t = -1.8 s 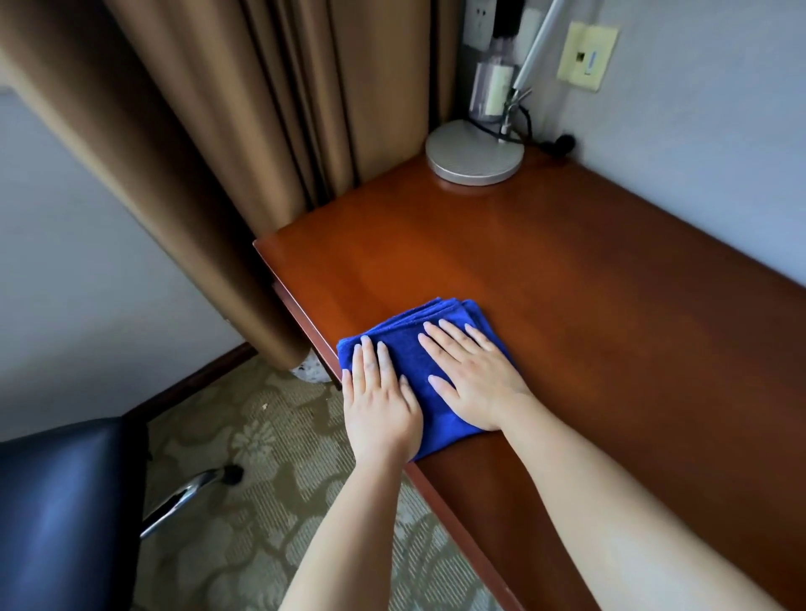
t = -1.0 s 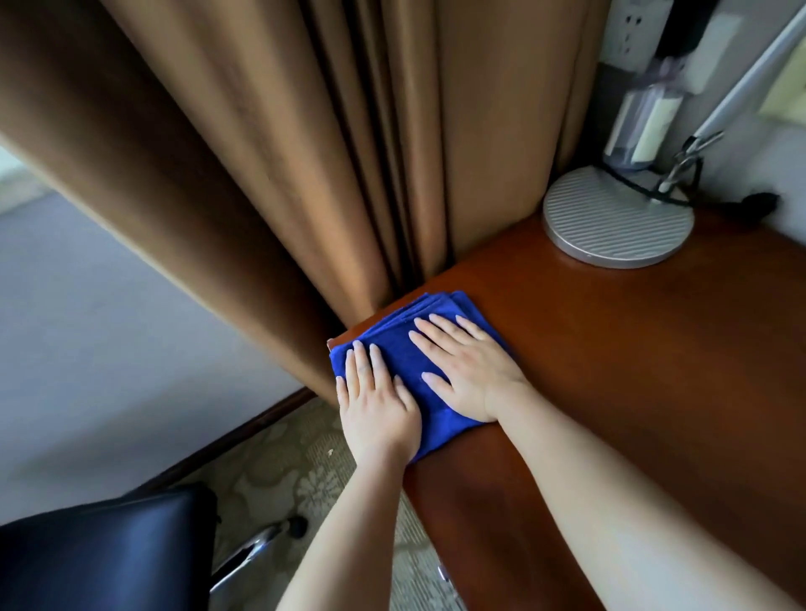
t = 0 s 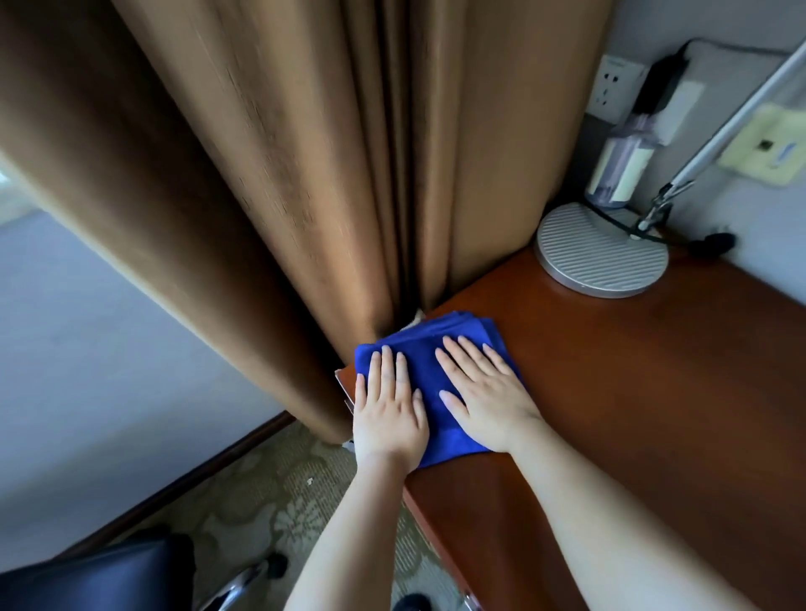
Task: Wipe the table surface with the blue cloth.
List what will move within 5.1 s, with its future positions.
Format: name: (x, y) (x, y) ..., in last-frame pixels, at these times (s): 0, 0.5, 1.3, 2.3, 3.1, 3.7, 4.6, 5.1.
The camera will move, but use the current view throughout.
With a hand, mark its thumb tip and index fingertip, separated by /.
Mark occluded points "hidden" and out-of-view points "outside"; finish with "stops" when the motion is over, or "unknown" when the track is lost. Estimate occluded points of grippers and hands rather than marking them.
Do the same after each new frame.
folded blue cloth: (433, 388) (453, 399) (455, 360) (469, 333) (493, 327) (504, 349) (518, 317) (508, 344)
left hand: (417, 389)/(395, 349) (433, 392)/(417, 344) (435, 353)/(421, 315) (451, 323)/(441, 291) (478, 312)/(467, 279) (489, 338)/(477, 301) (503, 302)/(500, 272) (495, 336)/(483, 297)
right hand: (441, 387)/(441, 347) (457, 389)/(466, 358) (457, 349)/(464, 311) (472, 324)/(478, 291) (497, 320)/(503, 296) (509, 340)/(519, 308) (522, 310)/(532, 279) (511, 343)/(520, 324)

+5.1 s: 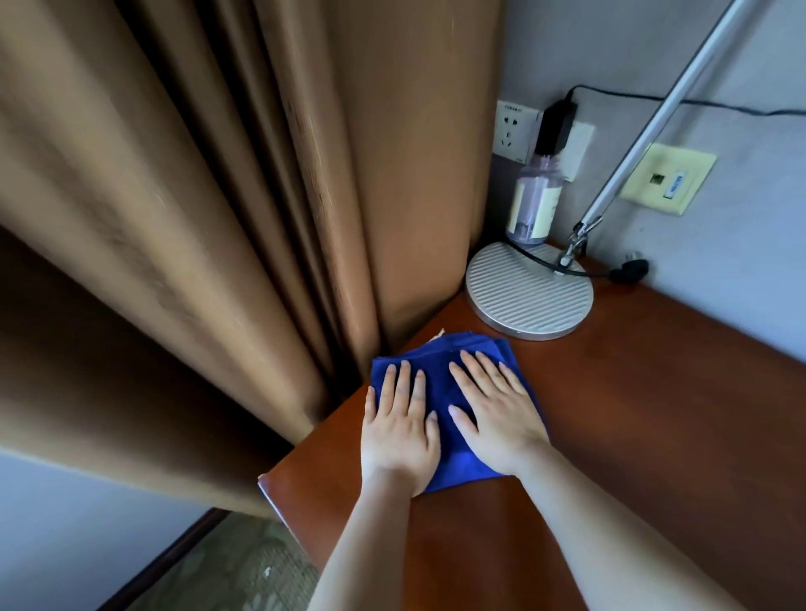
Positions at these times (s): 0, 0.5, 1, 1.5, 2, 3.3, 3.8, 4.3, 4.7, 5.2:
folded blue cloth: (451, 409) (437, 357) (466, 418) (470, 384) (484, 409) (533, 446) (562, 474) (579, 402) (597, 466) (624, 454)
left hand: (432, 410)/(417, 360) (419, 353)/(403, 320) (446, 425)/(430, 401) (454, 371)/(447, 329) (468, 404)/(458, 354) (526, 439)/(517, 380) (557, 469)/(547, 404) (571, 388)/(563, 344) (593, 458)/(580, 400) (629, 444)/(620, 389)
right hand: (454, 406)/(461, 379) (438, 346)/(432, 307) (470, 412)/(472, 365) (474, 380)/(485, 357) (489, 406)/(501, 378) (543, 444)/(557, 417) (572, 473)/(580, 440) (590, 393)/(596, 355) (610, 467)/(618, 421) (635, 458)/(646, 432)

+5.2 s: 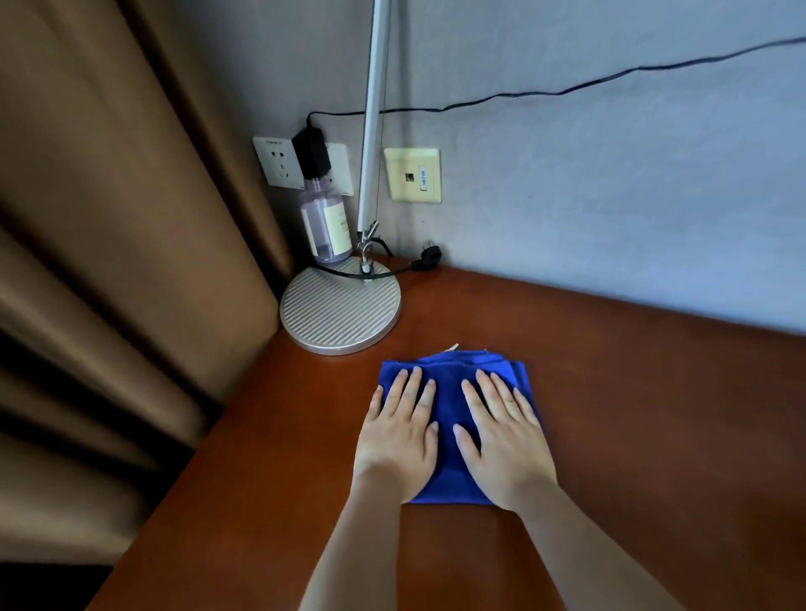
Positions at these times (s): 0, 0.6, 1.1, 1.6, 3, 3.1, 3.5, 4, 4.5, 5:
folded blue cloth: (451, 426) (460, 351) (469, 421) (472, 390) (479, 375) (480, 374) (475, 335) (475, 307) (475, 339) (479, 312)
left hand: (436, 418)/(432, 368) (451, 341)/(445, 308) (452, 408)/(443, 366) (457, 375)/(450, 337) (463, 360)/(454, 324) (462, 359)/(454, 323) (461, 321)/(453, 290) (462, 292)/(457, 264) (461, 326)/(456, 294) (467, 296)/(465, 268)
right hand: (461, 425)/(471, 395) (467, 346)/(474, 311) (476, 419)/(477, 373) (484, 386)/(487, 340) (490, 372)/(491, 329) (488, 370)/(492, 327) (479, 326)/(488, 292) (479, 295)/(489, 266) (479, 332)/(491, 298) (483, 301)/(496, 272)

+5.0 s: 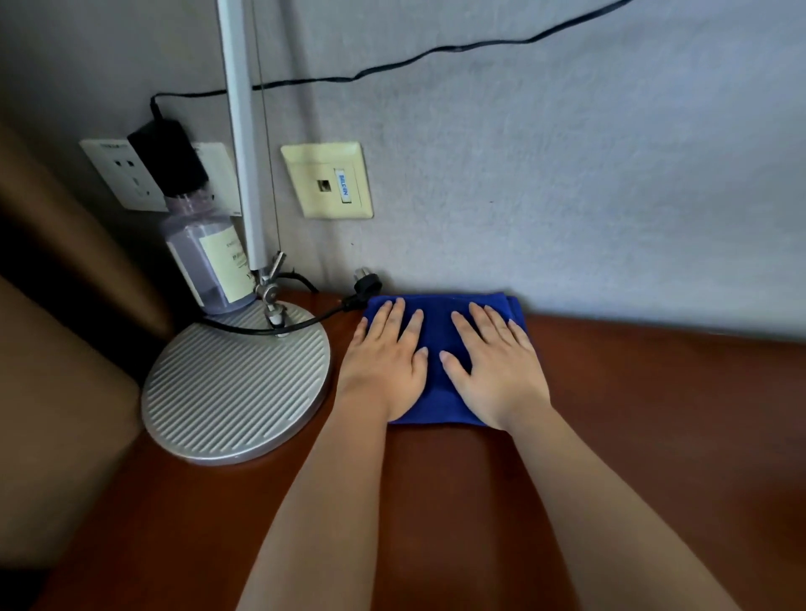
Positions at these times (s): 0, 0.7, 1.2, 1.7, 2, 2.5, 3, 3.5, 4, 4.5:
folded blue cloth: (441, 359) (463, 464) (473, 454) (467, 351) (470, 366) (504, 535) (500, 498) (487, 356) (492, 370) (496, 502)
left hand: (422, 340)/(415, 300) (439, 446)/(429, 388) (448, 435)/(443, 379) (448, 333)/(445, 294) (450, 349)/(445, 308) (476, 521)/(464, 448) (477, 478)/(469, 414) (471, 336)/(469, 297) (475, 353)/(470, 311) (475, 488)/(462, 421)
right hand: (444, 346)/(456, 303) (470, 458)/(481, 393) (483, 443)/(491, 383) (473, 340)/(482, 300) (478, 357)/(488, 315) (516, 538)/(523, 457) (510, 494)/(517, 422) (495, 346)/(505, 305) (501, 363)/(513, 319) (508, 502)/(516, 427)

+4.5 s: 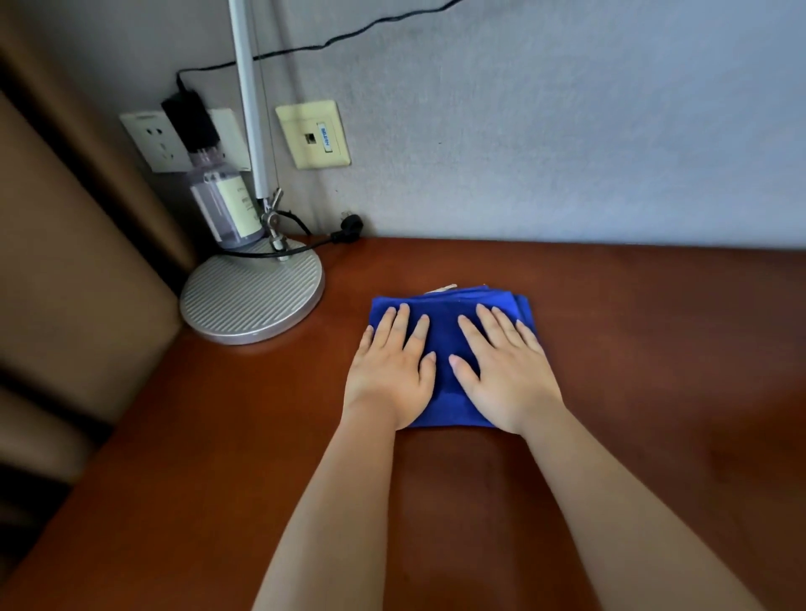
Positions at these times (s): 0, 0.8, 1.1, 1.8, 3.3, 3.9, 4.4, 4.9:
folded blue cloth: (447, 355) (431, 276) (434, 267) (451, 342) (463, 424) (455, 331) (460, 412) (464, 524)
left hand: (430, 344)/(422, 304) (419, 263)/(414, 234) (421, 256)/(415, 228) (434, 329)/(426, 290) (444, 408)/(433, 357) (440, 315)/(435, 281) (440, 399)/(433, 349) (439, 496)/(429, 428)
right hand: (452, 348)/(461, 304) (436, 266)/(445, 236) (437, 258)/(448, 230) (455, 335)/(466, 292) (469, 417)/(480, 360) (460, 324)/(469, 285) (468, 407)/(477, 354) (487, 543)/(481, 436)

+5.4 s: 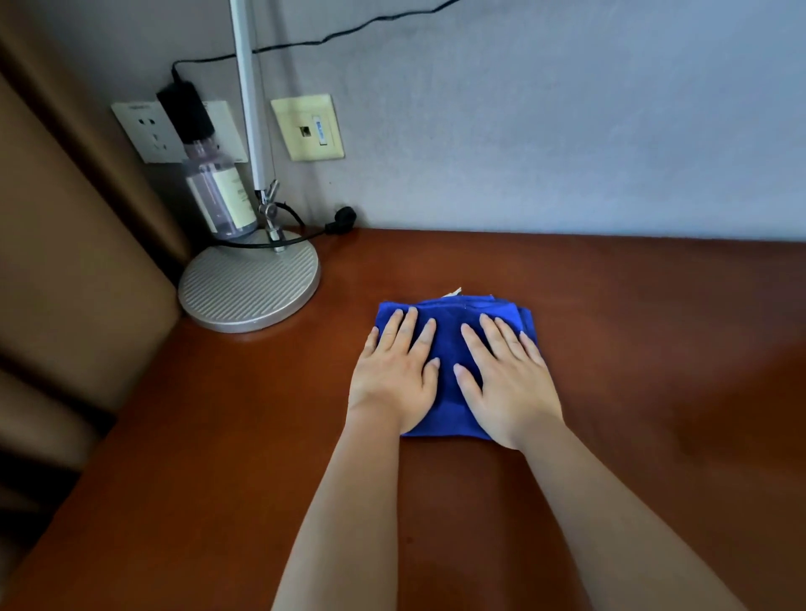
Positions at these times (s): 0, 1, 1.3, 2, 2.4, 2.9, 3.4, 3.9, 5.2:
folded blue cloth: (451, 367) (453, 479) (455, 536) (436, 375) (436, 342) (435, 431) outside (413, 495) outside
left hand: (434, 349)/(428, 309) (432, 466)/(419, 407) (428, 511)/(417, 443) (421, 357)/(417, 315) (422, 328)/(420, 291) (416, 418)/(409, 366) outside/(398, 538) (392, 474)/(385, 413) outside/(253, 534)
right hand: (458, 356)/(466, 314) (461, 482)/(470, 410) (479, 571)/(467, 452) (444, 374)/(449, 322) (441, 338)/(451, 297) (441, 432)/(453, 373) outside/(457, 539) (420, 515)/(425, 418) outside/(302, 533)

